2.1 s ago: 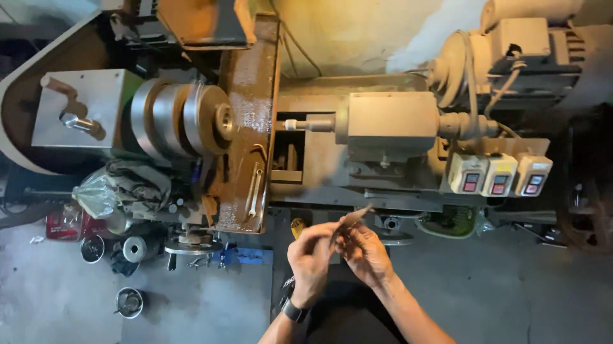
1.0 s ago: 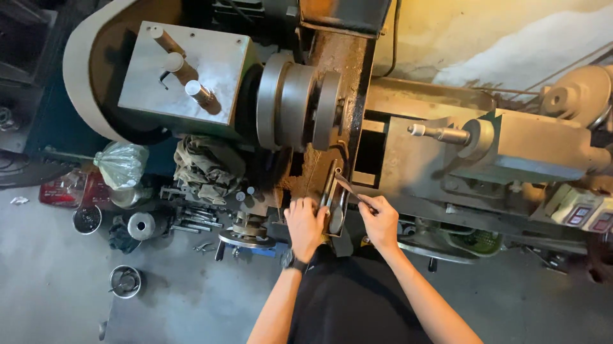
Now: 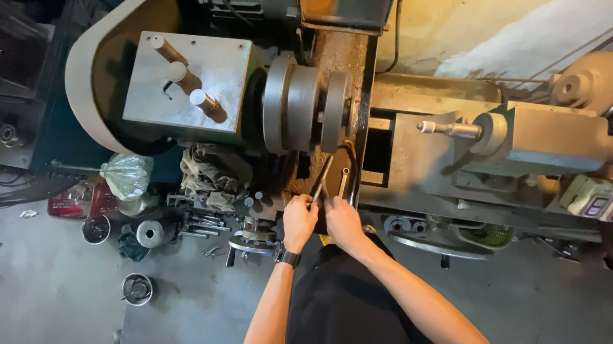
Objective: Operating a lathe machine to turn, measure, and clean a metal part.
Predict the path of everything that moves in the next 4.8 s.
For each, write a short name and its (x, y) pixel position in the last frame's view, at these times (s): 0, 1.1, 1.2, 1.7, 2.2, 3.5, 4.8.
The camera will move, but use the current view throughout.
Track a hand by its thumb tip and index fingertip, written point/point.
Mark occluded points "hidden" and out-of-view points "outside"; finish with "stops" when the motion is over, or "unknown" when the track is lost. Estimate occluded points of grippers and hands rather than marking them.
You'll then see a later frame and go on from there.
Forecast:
strip of abrasive cloth: (328, 199) (377, 147) (370, 143) (361, 125) (360, 123) (356, 130) (358, 128)
thin metal rod: (321, 179) (339, 184) stops
left hand: (315, 202)/(311, 200) (270, 162)/(265, 152) (240, 143)/(227, 133) (243, 91)/(202, 70) (251, 88)/(206, 65) stops
right hand: (331, 218)/(331, 208) (385, 156)/(374, 151) (383, 153)/(370, 147) (363, 134)/(358, 118) (366, 140)/(355, 116) (362, 138)/(342, 124) (366, 138)/(346, 126)

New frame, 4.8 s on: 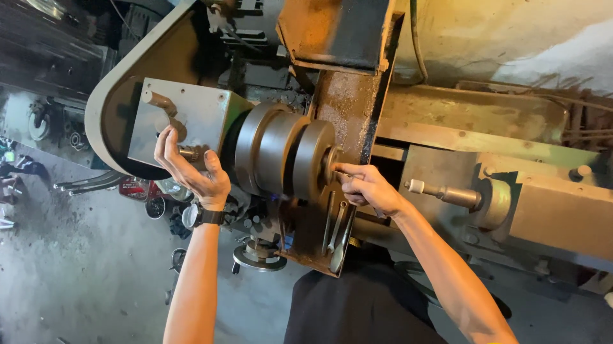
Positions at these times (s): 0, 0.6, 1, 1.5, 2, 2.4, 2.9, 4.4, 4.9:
right hand: (346, 188)/(329, 172) (344, 189)/(327, 171) (344, 188)/(326, 169) (343, 188)/(326, 168) (343, 188)/(327, 168) (345, 186)/(328, 166) (346, 188)/(330, 171) (346, 191)/(330, 166) (363, 206)/(355, 184)

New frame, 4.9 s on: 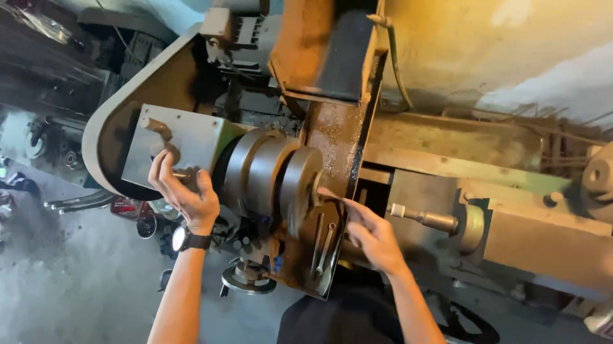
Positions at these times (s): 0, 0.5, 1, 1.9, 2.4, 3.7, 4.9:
strip of abrasive cloth: (335, 198) (348, 211) (341, 204) (330, 195) stops
right hand: (349, 226)/(341, 205) (371, 222)/(352, 217) (357, 216)/(346, 210) (331, 206)/(320, 188) (330, 210)/(313, 190) stops

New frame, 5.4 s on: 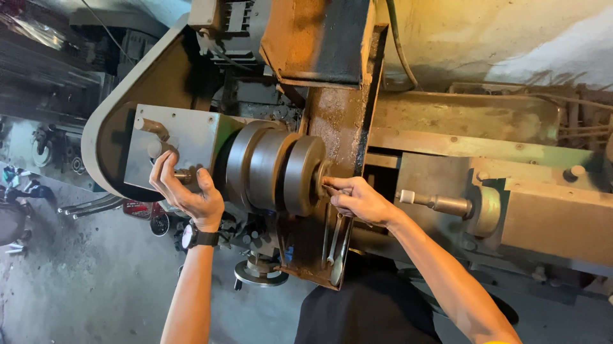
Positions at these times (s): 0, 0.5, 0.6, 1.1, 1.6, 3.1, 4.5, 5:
strip of abrasive cloth: (330, 189) (332, 188) (333, 188) (430, 233) hidden hidden hidden hidden
dirty grey rag: hidden hidden hidden hidden hidden (201, 223) (247, 342) outside
left hand: (200, 168)/(174, 155) (202, 166)/(174, 154) (202, 167)/(173, 155) (263, 257)/(238, 238) (407, 311)/(415, 275) (214, 221)/(176, 225) outside/(219, 334) (337, 332)/(335, 303)
right hand: (332, 201)/(315, 182) (335, 201)/(318, 180) (335, 202)/(320, 180) (441, 259)/(438, 252) outside (326, 309)/(325, 302) (299, 316)/(293, 318) outside/(390, 343)

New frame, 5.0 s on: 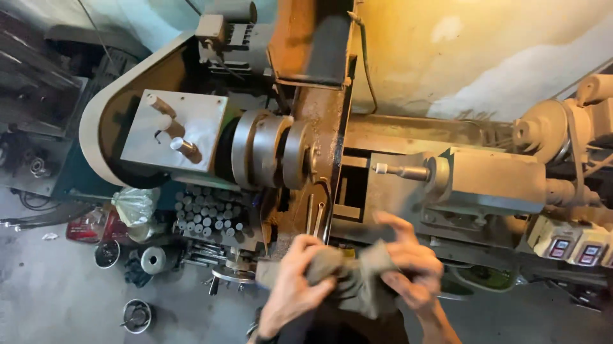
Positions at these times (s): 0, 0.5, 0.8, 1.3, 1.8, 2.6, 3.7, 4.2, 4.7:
dirty grey rag: (350, 277) (352, 205) (341, 198) (339, 204) (340, 201) (268, 231) (214, 246) (260, 268) (179, 207)
shiny steel pin: (180, 145) (180, 145) (180, 145) (180, 145) (180, 145) (180, 145) hidden hidden (283, 222)
left hand: (328, 274)/(327, 246) (336, 209)/(330, 183) (277, 91)/(264, 87) (261, 203)/(249, 191) (290, 248)/(282, 234) (273, 262)/(265, 244) (219, 264)/(209, 240) (252, 261)/(253, 249) (191, 219)/(169, 211)
right hand: (383, 279)/(376, 258) (348, 199)/(350, 157) (332, 185)/(330, 141) (329, 183)/(323, 155) (328, 177)/(322, 156) (272, 269)/(263, 238) (233, 225)/(238, 231) (274, 247)/(267, 241) (288, 231)/(281, 213)

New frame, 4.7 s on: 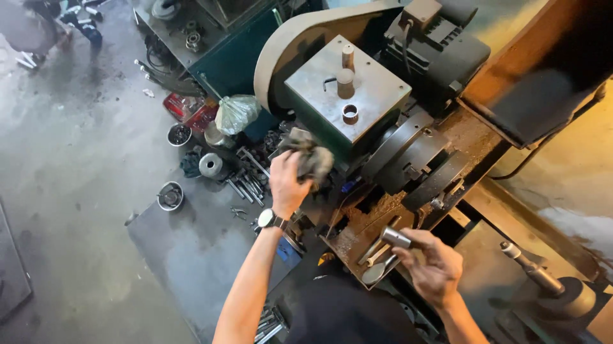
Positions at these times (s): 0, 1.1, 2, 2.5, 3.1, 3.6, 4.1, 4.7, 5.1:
shiny steel pin: (397, 238) (472, 258) (449, 227) (450, 196) (451, 190) stops
needle roller bearing ring: (351, 114) (439, 230) (425, 217) (422, 189) (422, 185) hidden hidden hidden hidden
left hand: (308, 173)/(297, 155) (454, 247)/(469, 224) (444, 138)/(460, 124) (432, 124)/(440, 112) (430, 124)/(442, 117) (430, 127)/(443, 119) (428, 127)/(442, 120) (427, 127)/(430, 97) (424, 126)/(417, 106)
right hand: (398, 250)/(404, 231) (471, 270)/(481, 252) (444, 232)/(448, 220) (447, 199)/(457, 190) (445, 196)/(458, 185) (465, 189)/(467, 177) (482, 158)/(435, 149) (464, 182)/(443, 174) (390, 269)/(407, 261)

